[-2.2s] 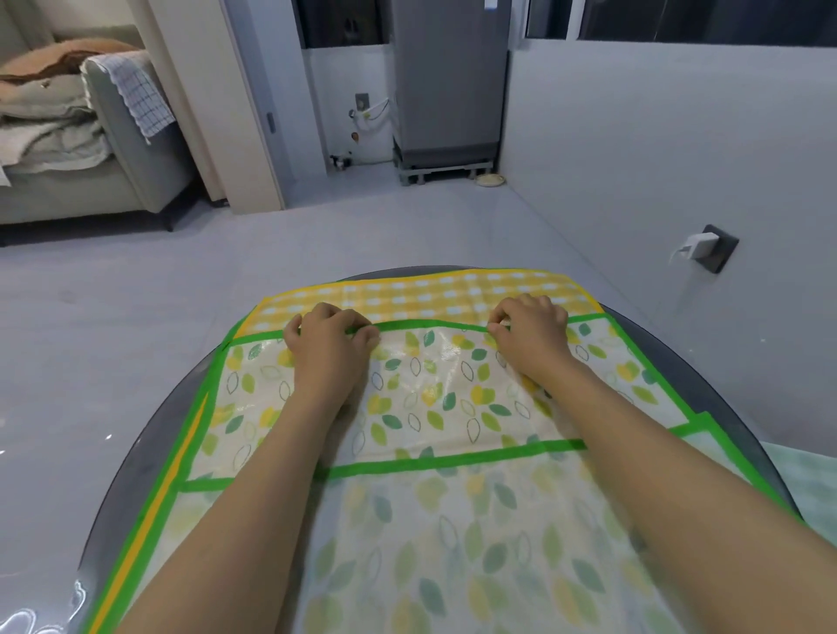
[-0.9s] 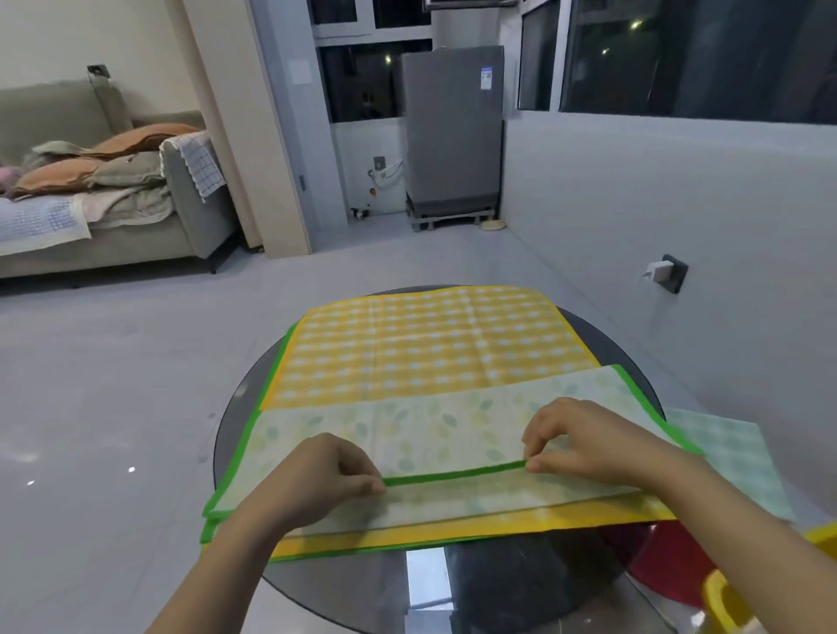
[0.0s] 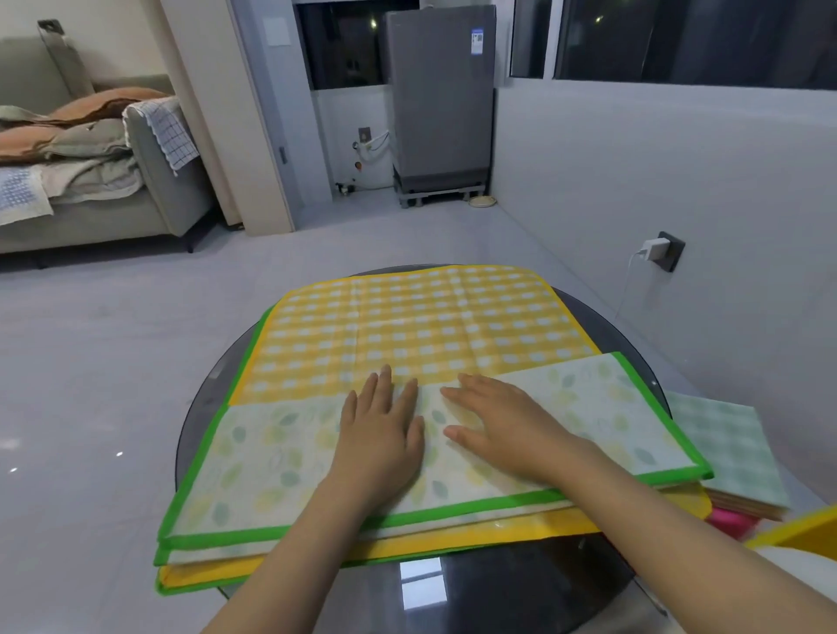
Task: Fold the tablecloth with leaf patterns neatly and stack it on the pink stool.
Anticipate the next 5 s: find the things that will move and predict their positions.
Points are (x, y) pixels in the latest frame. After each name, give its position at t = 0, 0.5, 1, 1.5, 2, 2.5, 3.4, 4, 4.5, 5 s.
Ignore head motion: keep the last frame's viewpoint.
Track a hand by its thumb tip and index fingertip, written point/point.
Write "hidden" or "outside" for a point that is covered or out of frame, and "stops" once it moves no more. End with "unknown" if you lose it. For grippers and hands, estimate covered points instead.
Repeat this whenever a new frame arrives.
leaf-patterned tablecloth with green trim: (434, 455) (444, 451) (445, 451) (426, 450) (426, 449) (466, 443) (498, 452) (509, 436) (505, 437) (504, 414)
left hand: (419, 409)/(412, 368) (427, 417)/(421, 373) (429, 414)/(422, 374) (320, 420)/(311, 382) (280, 412)/(278, 393) (247, 415)/(236, 390) (433, 331)/(426, 331) (461, 375)/(461, 365) (461, 402)/(451, 380) (487, 418)/(471, 377)
right hand: (442, 422)/(438, 377) (523, 393)/(530, 351) (482, 393)/(485, 352) (441, 414)/(438, 373) (422, 418)/(419, 386) (352, 509)/(355, 428) (479, 379)/(466, 383) (501, 441)/(498, 395) (529, 421)/(502, 374) (512, 406)/(499, 375)

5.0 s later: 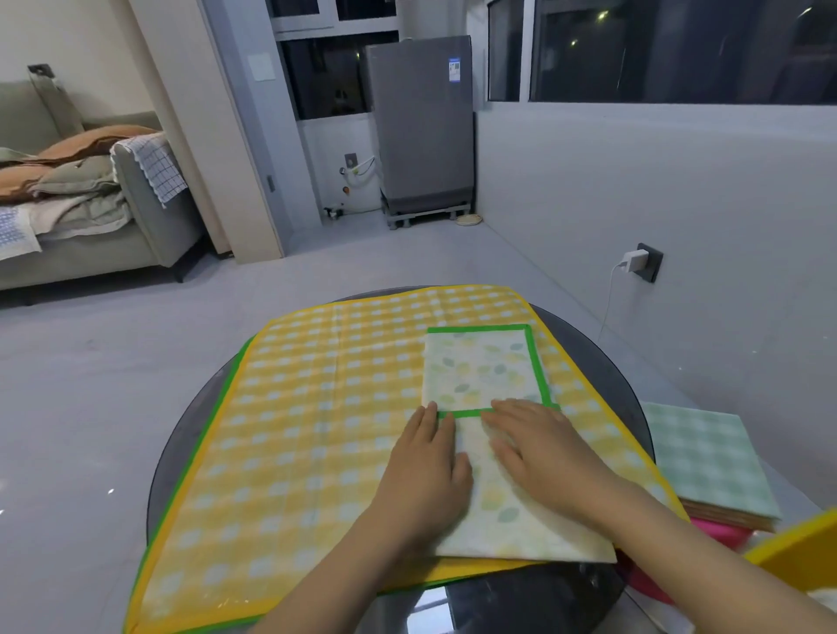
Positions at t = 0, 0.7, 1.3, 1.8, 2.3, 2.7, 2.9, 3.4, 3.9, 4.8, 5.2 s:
leaf-patterned tablecloth with green trim: (481, 438) (494, 437) (492, 440) (491, 433) (487, 423) (494, 444) (501, 475) (503, 477) (502, 479) (508, 477) (640, 384)
left hand: (464, 443)/(448, 401) (474, 442)/(453, 414) (439, 389)/(418, 384) (437, 385)/(426, 398) (419, 382)/(421, 385) (405, 381)/(423, 405) (416, 387)/(428, 416) (470, 417)/(473, 397) (483, 446)/(465, 398) (437, 396)/(426, 398) (558, 292)/(555, 301)
right hand: (488, 429)/(476, 397) (514, 442)/(524, 401) (541, 388)/(552, 390) (543, 381)/(547, 387) (552, 365)/(545, 376) (564, 352)/(550, 384) (552, 362)/(541, 395) (519, 410)/(502, 390) (512, 434)/(516, 390) (580, 388)/(580, 396) (768, 299)/(749, 305)

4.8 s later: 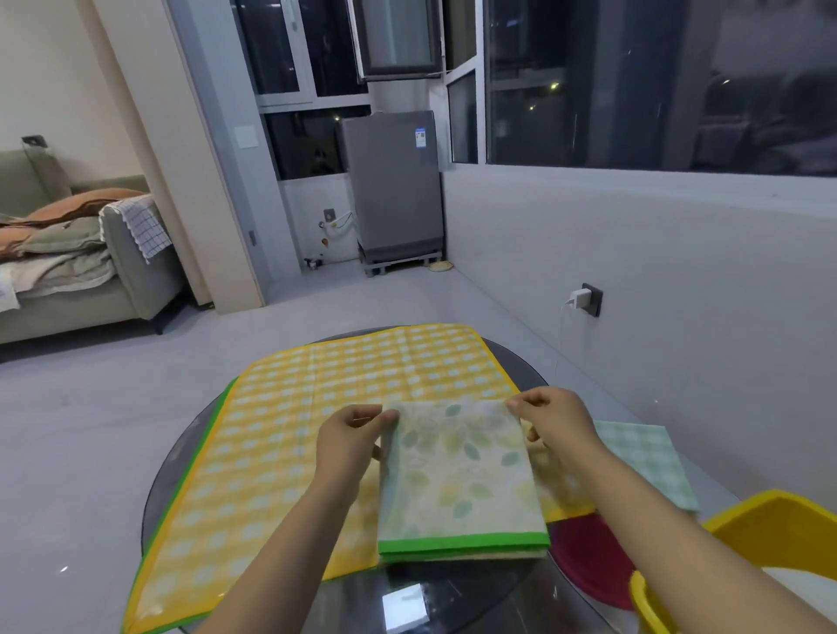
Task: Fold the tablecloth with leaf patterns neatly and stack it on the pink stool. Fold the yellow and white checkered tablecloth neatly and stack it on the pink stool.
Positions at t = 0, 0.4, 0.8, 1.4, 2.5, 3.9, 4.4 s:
leaf-patterned tablecloth with green trim: (458, 477) (545, 386) (669, 359) (643, 422) (627, 464) (629, 457) (629, 457)
yellow and white checkered tablecloth: (333, 399) (333, 399) (333, 399) (333, 399) (333, 399) (354, 425) (341, 427)
left hand: (395, 409)/(387, 412) (474, 321)/(473, 327) (604, 328)/(602, 347) (595, 434)/(590, 420) (592, 488)/(593, 485) (396, 498)/(396, 487) (401, 557)/(408, 517)
right hand: (509, 398)/(510, 405) (620, 320)/(610, 325) (728, 335)/(731, 348) (690, 453)/(690, 428) (678, 504)/(671, 480) (415, 486)/(401, 459) (413, 552)/(402, 524)

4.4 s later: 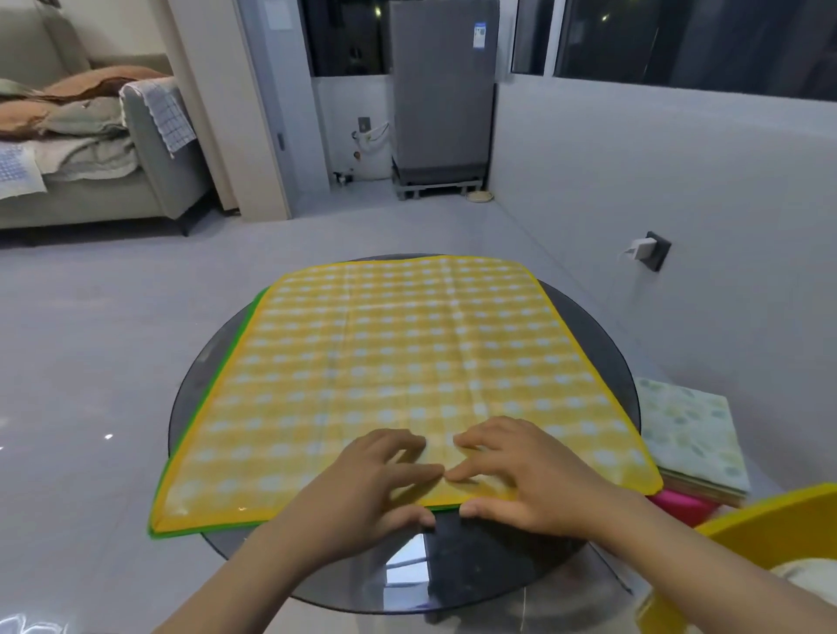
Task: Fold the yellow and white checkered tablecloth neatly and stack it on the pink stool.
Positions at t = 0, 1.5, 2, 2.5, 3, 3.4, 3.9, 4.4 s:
left hand: (443, 514)/(448, 467) (388, 349)/(390, 345) (397, 373)/(399, 353) (411, 410)/(408, 367) (413, 409)/(410, 368) (415, 409)/(412, 367) (312, 423)/(317, 374) (289, 417)/(283, 379)
right hand: (456, 509)/(441, 473) (449, 343)/(454, 339) (449, 354)/(443, 336) (434, 406)/(431, 366) (531, 388)/(538, 351) (448, 395)/(449, 356) (434, 401)/(434, 363) (431, 404)/(431, 365)

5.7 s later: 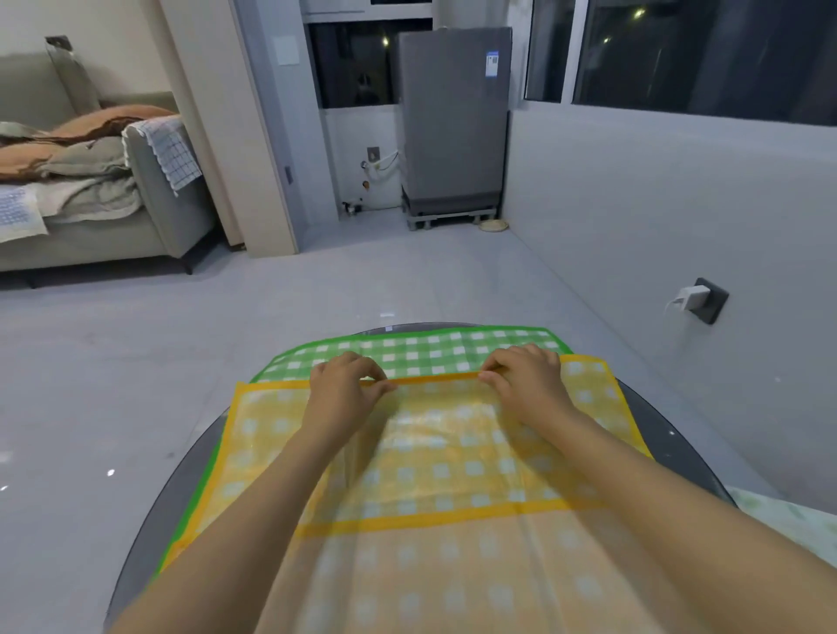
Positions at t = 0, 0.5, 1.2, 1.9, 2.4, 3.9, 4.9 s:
yellow and white checkered tablecloth: (438, 510) outside outside (471, 622) (460, 608) (431, 615) outside
left hand: (393, 380)/(382, 379) (387, 500)/(368, 510) outside (441, 568)/(434, 504) (447, 567)/(430, 497) (274, 561)/(275, 499) (188, 563)/(179, 519)
right hand: (478, 366)/(482, 368) (539, 462)/(550, 462) outside (529, 617)/(539, 625) (465, 557)/(461, 493) (415, 583)/(414, 511) outside/(332, 576)

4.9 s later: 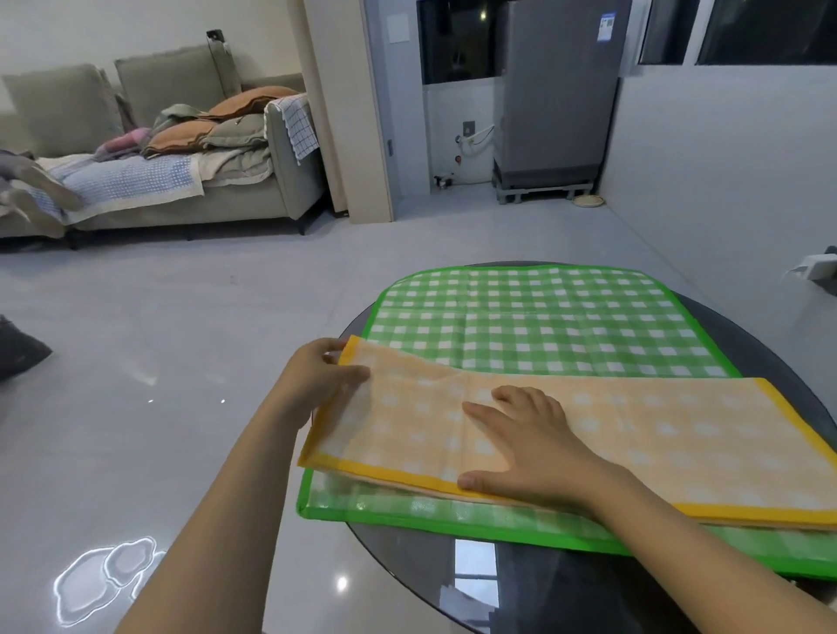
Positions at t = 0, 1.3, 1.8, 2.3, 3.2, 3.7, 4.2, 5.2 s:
yellow and white checkered tablecloth: (575, 442) (657, 436) (646, 436) (637, 430) (639, 432) (630, 430) (623, 426) (634, 460)
left hand: (370, 371)/(359, 350) (599, 374)/(583, 374) (576, 393)/(583, 373) (603, 431)/(566, 407) (611, 438)/(589, 386) (575, 367)/(561, 358) (563, 360)/(557, 368) (565, 375)/(575, 383)
right hand: (460, 485)/(462, 397) (603, 456)/(601, 402) (611, 448)/(605, 388) (669, 405)/(643, 388) (693, 439)/(718, 399) (696, 405)/(707, 393) (699, 390)/(698, 396) (698, 397)/(689, 394)

